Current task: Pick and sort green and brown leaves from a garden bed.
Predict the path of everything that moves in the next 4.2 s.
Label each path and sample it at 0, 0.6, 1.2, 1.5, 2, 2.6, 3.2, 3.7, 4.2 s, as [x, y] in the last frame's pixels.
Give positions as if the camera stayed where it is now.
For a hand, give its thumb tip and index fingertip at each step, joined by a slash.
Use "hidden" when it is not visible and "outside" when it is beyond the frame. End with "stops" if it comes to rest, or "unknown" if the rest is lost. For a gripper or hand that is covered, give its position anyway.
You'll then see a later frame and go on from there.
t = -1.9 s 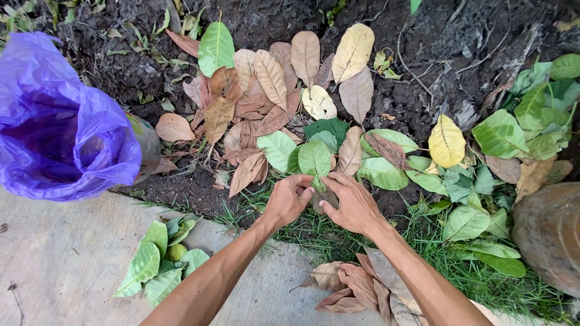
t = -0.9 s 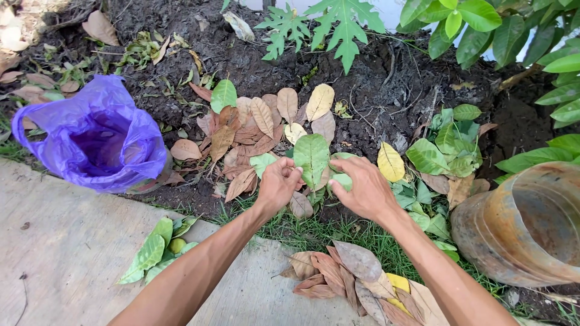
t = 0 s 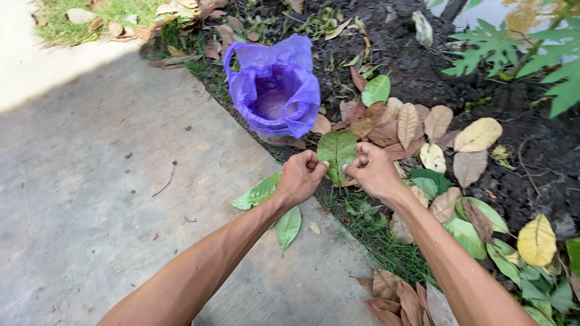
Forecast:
broad green leaf: [336, 154] [272, 166] [257, 183] [253, 186] [240, 181] stops
left hand: [326, 164]/[318, 171] [256, 172]/[253, 173] [250, 190]/[244, 182] [243, 191]/[232, 177] [261, 183]/[257, 179] [338, 207]/[335, 197] [335, 176]/[332, 173] [338, 175]/[335, 174] [339, 170]/[337, 172]
right hand: [343, 167]/[344, 155] [276, 172]/[279, 164] [262, 187]/[267, 173] [267, 189]/[270, 180] [304, 191]/[310, 181] [371, 202]/[377, 186] [363, 190]/[365, 175] [356, 187]/[355, 174] [358, 187]/[360, 171]

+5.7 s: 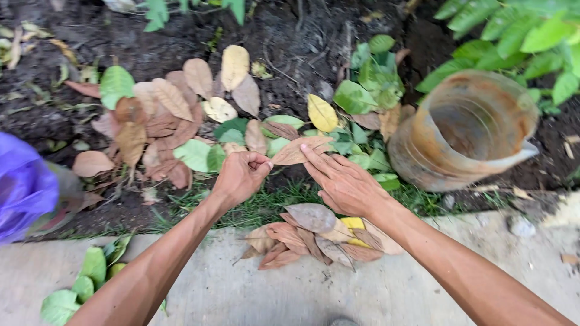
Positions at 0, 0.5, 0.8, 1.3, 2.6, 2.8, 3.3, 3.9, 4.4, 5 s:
pointed tan-brown leaf: [301, 150] [363, 195] [379, 216] [379, 228] stops
broad veined green leaf: [390, 184] [390, 184] [390, 184] [390, 184] [390, 184] [381, 167] [366, 163] [299, 160] [166, 207] [121, 285]
left hand: [269, 167]/[267, 166] [342, 196]/[341, 195] [361, 211]/[357, 207] [354, 209]/[348, 208] [372, 172]/[371, 169] [373, 164]/[372, 163] [359, 150]/[356, 149] [282, 163]/[274, 165] [129, 228]/[126, 233] [81, 303]/[79, 307]
right hand: [326, 193]/[306, 157] [381, 230]/[372, 199] [398, 249]/[389, 220] [400, 235]/[399, 229] [394, 169]/[394, 164] [397, 163]/[397, 159] [387, 158]/[390, 152] [317, 156]/[317, 155] [166, 207]/[168, 190] [133, 295]/[130, 260]

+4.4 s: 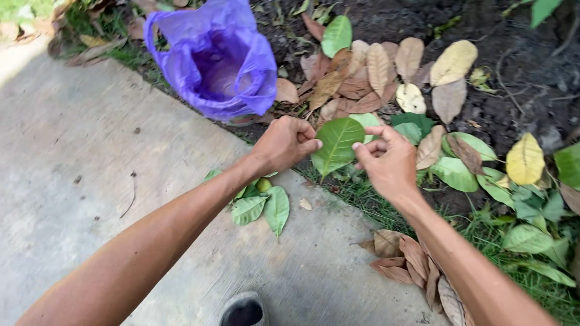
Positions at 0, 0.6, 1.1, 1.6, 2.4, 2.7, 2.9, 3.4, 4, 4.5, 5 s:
broad veined green leaf: [337, 144] [257, 181] [246, 185] stops
small crumpled green leaf: hidden [342, 166] [342, 166] [342, 166] [342, 166] [345, 162] [346, 163] [345, 165] [305, 193] [276, 206] [278, 222]
left hand: [319, 144]/[310, 147] [235, 175]/[232, 176] [228, 164]/[223, 161] [311, 159]/[306, 156] [331, 158]/[332, 158] [329, 157]/[332, 157] [329, 155]/[331, 154] [330, 156]/[339, 152] [289, 190]/[290, 190] [257, 191]/[249, 192] [255, 184]/[254, 184]
right hand: [356, 145]/[362, 131] [265, 194]/[273, 167] [263, 195]/[267, 172] [342, 163]/[343, 152] [348, 165]/[346, 159] [349, 164]/[346, 161] [351, 165]/[348, 161] [355, 169]/[354, 165] [312, 196]/[311, 192] [273, 202]/[272, 200] [281, 198]/[282, 193]

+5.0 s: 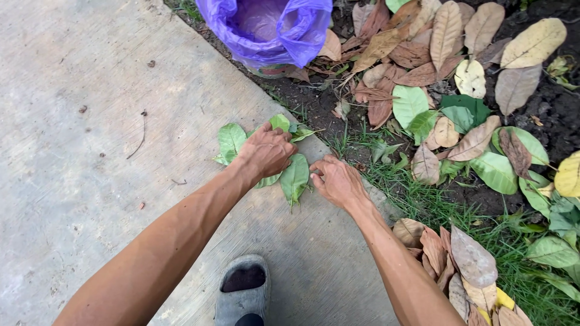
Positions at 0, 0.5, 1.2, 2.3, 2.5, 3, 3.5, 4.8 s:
tiny green leaf scrap: hidden [396, 153] [410, 140] [435, 147] [441, 155] [373, 140] [256, 134] [276, 140]
left hand: [287, 156]/[285, 155] [376, 153]/[375, 150] [395, 148]/[398, 145] [434, 141]/[430, 139] [443, 158]/[438, 149] [371, 143]/[368, 134] [249, 142]/[249, 136] [264, 140]/[254, 144]
right hand: [313, 176]/[314, 171] [420, 158]/[419, 154] [406, 154]/[412, 151] [440, 154]/[445, 148] [443, 156]/[450, 151] [375, 142]/[381, 135] [258, 142]/[262, 134] [283, 148]/[287, 142]

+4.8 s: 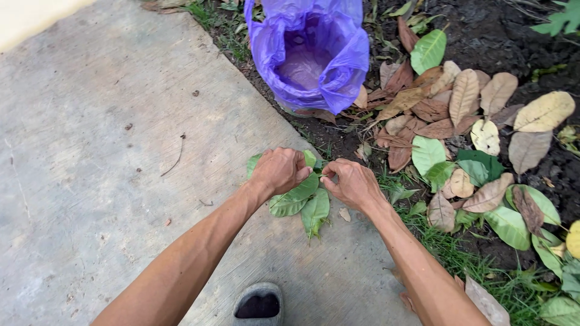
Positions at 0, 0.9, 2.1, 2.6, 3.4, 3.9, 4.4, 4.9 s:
narrow curled brown leaf: [393, 141] [393, 141] [406, 142] [415, 141] [457, 181] [557, 267] outside outside
left hand: [308, 171]/[298, 173] [395, 160]/[398, 145] [413, 138]/[412, 132] [425, 139]/[428, 136] [482, 186]/[474, 178] outside outside [548, 318]/[540, 313]
right hand: [324, 180]/[328, 175] [419, 167]/[423, 153] [431, 152]/[436, 139] [445, 163]/[450, 147] [529, 214]/[528, 203] outside outside outside

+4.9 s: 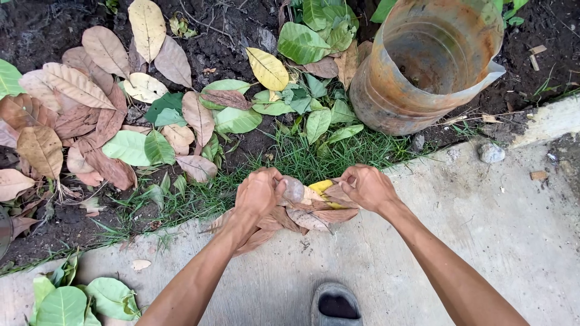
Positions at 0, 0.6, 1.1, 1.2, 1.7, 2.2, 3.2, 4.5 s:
long narrow green leaf: [345, 133] [345, 133] [344, 131] [345, 131] [305, 148] [287, 141] [194, 157] [147, 277]
left hand: [282, 185]/[279, 185] [314, 145]/[311, 136] [316, 137]/[313, 136] [316, 136]/[313, 135] [290, 134]/[288, 137] [257, 150]/[256, 144] [102, 228]/[100, 225] outside
right hand: [346, 186]/[345, 182] [332, 145]/[333, 138] [325, 140]/[323, 137] [324, 140]/[322, 136] [317, 149]/[318, 138] [306, 142]/[302, 132] [178, 171]/[174, 157] [103, 301]/[87, 292]

